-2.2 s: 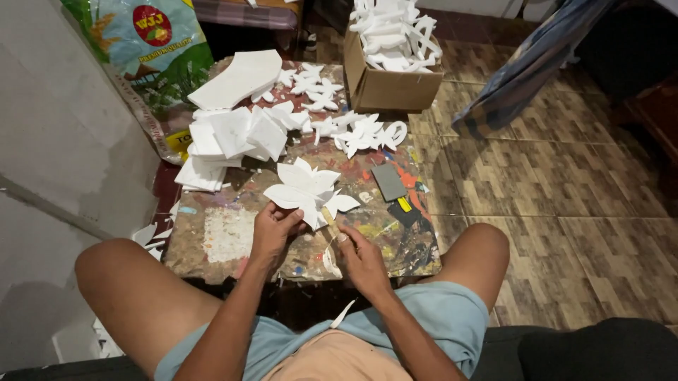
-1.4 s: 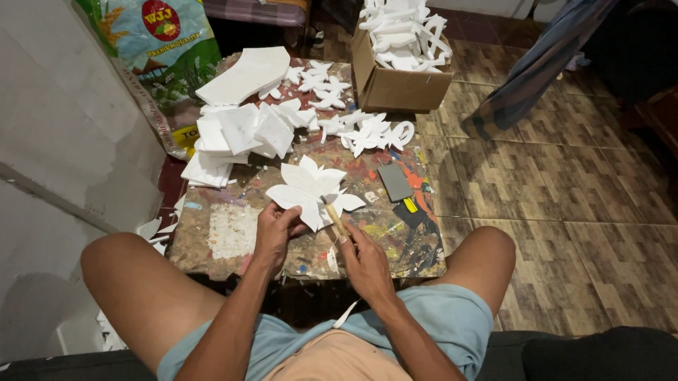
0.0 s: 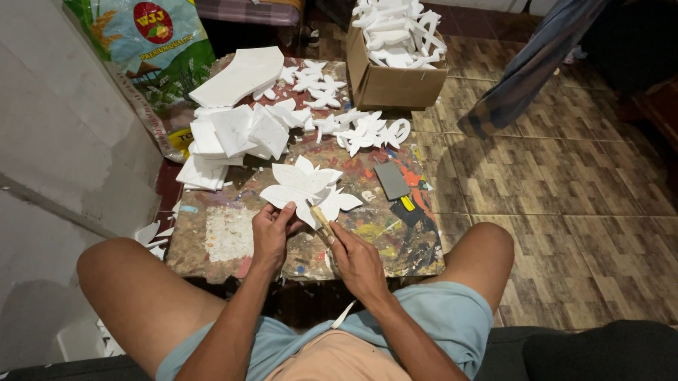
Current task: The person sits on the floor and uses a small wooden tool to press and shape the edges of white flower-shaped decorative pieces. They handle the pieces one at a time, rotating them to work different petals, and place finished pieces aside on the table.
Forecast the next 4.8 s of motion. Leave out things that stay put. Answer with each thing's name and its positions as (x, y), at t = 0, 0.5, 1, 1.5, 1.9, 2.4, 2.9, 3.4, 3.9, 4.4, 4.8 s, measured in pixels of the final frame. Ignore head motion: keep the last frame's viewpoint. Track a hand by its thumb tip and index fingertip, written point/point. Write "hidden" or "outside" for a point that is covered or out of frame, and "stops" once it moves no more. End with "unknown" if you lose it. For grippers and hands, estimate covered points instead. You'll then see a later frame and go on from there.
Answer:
right hand: (332, 240)/(330, 222) (332, 238)/(329, 221) (333, 238)/(330, 221) (332, 238)/(329, 221) (331, 239)/(328, 221) (330, 237)/(328, 219) (329, 245)/(327, 227) (328, 248)/(326, 232) (328, 253)/(327, 237) (324, 245)/(321, 222) (323, 246)/(319, 222)

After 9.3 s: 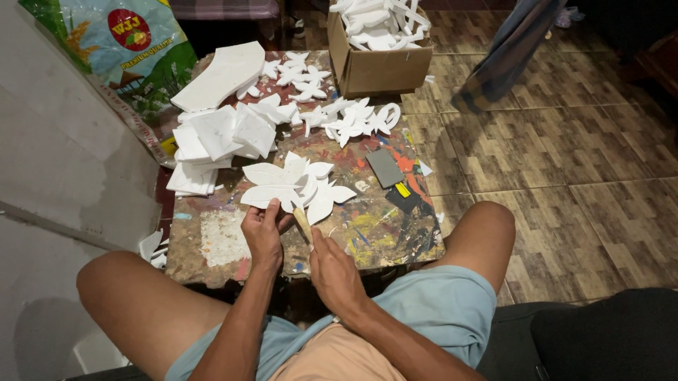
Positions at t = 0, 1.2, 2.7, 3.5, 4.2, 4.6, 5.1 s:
white foam petal-shaped cutout: (278, 184) (284, 190) (296, 208) (294, 194) (284, 187) stops
small wooden-handled knife: (303, 222) (309, 187) (342, 194) (327, 202) (306, 226) (319, 219) (305, 229)
left hand: (275, 199)/(275, 200) (281, 200)/(276, 202) (281, 215)/(280, 201) (283, 209)/(286, 210) (273, 203)/(274, 203) stops
right hand: (311, 252)/(313, 226) (294, 217)/(309, 199) (331, 210)/(336, 211) (310, 219)/(317, 221) (317, 247)/(309, 232) (326, 241)/(317, 231) (311, 249)/(305, 236)

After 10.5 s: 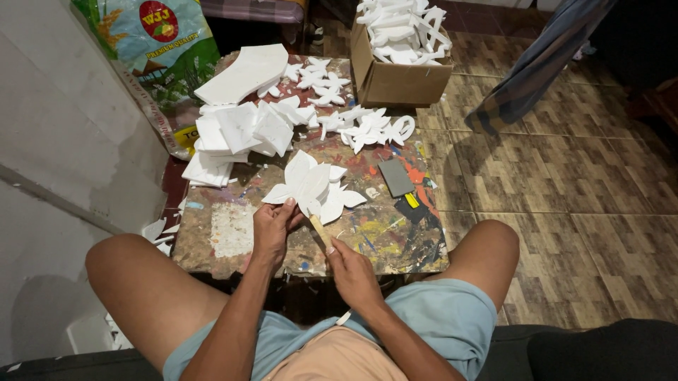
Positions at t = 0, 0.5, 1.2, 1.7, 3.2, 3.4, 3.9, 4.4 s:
right hand: (330, 251)/(324, 241) (334, 256)/(331, 244) (336, 240)/(333, 224) (335, 239)/(332, 224) (332, 238)/(329, 222) (331, 239)/(330, 223) stops

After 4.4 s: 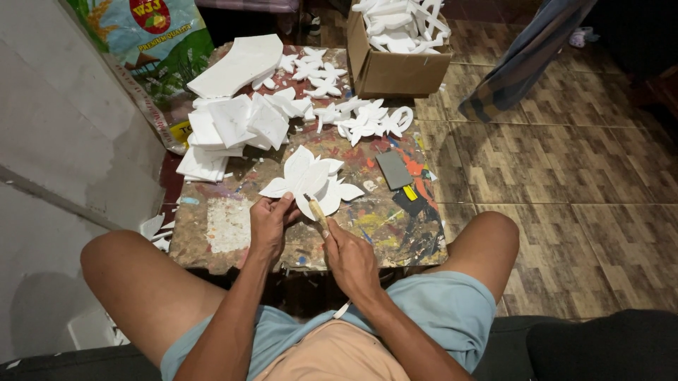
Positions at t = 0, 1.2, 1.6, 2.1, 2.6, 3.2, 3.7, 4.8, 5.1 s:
white foam petal-shaped cutout: (301, 180) (301, 180) (301, 180) (301, 179) (303, 185) (306, 185) (307, 201) (313, 193) (314, 197)
small wooden-handled knife: (319, 214) (320, 220) (322, 223) (333, 225) (329, 190) (329, 187) (358, 178) (354, 186) (354, 185)
left hand: (290, 191)/(288, 194) (290, 190)/(288, 193) (289, 190)/(287, 193) (287, 190)/(284, 194) (293, 195)/(289, 198) (297, 197)/(293, 199) (294, 200)/(291, 193) (308, 205)/(306, 200) (302, 205)/(302, 199)
right hand: (326, 235)/(328, 219) (328, 239)/(328, 224) (333, 241)/(331, 226) (344, 243)/(341, 229) (304, 216)/(340, 189) (311, 211)/(343, 180) (336, 193)/(355, 182) (326, 201)/(343, 206) (326, 202)/(341, 202)

